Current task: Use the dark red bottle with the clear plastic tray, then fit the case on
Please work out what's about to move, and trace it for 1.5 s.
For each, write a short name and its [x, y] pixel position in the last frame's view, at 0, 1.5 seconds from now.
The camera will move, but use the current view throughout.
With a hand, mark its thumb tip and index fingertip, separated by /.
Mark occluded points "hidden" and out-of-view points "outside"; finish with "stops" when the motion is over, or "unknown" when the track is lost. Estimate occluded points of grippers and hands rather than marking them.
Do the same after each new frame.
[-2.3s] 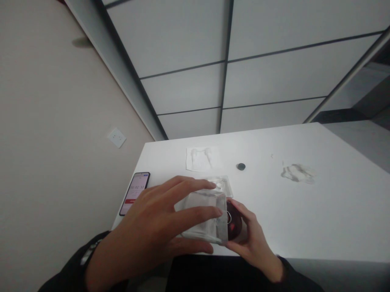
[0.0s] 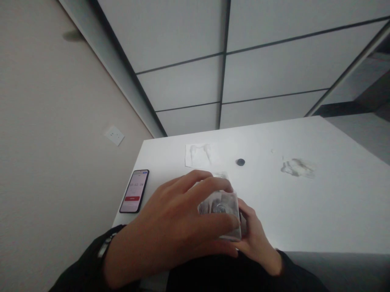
clear square bottle: [218, 213] [193, 207]
left hand: [241, 247]/[232, 222] [194, 239]/[181, 184]

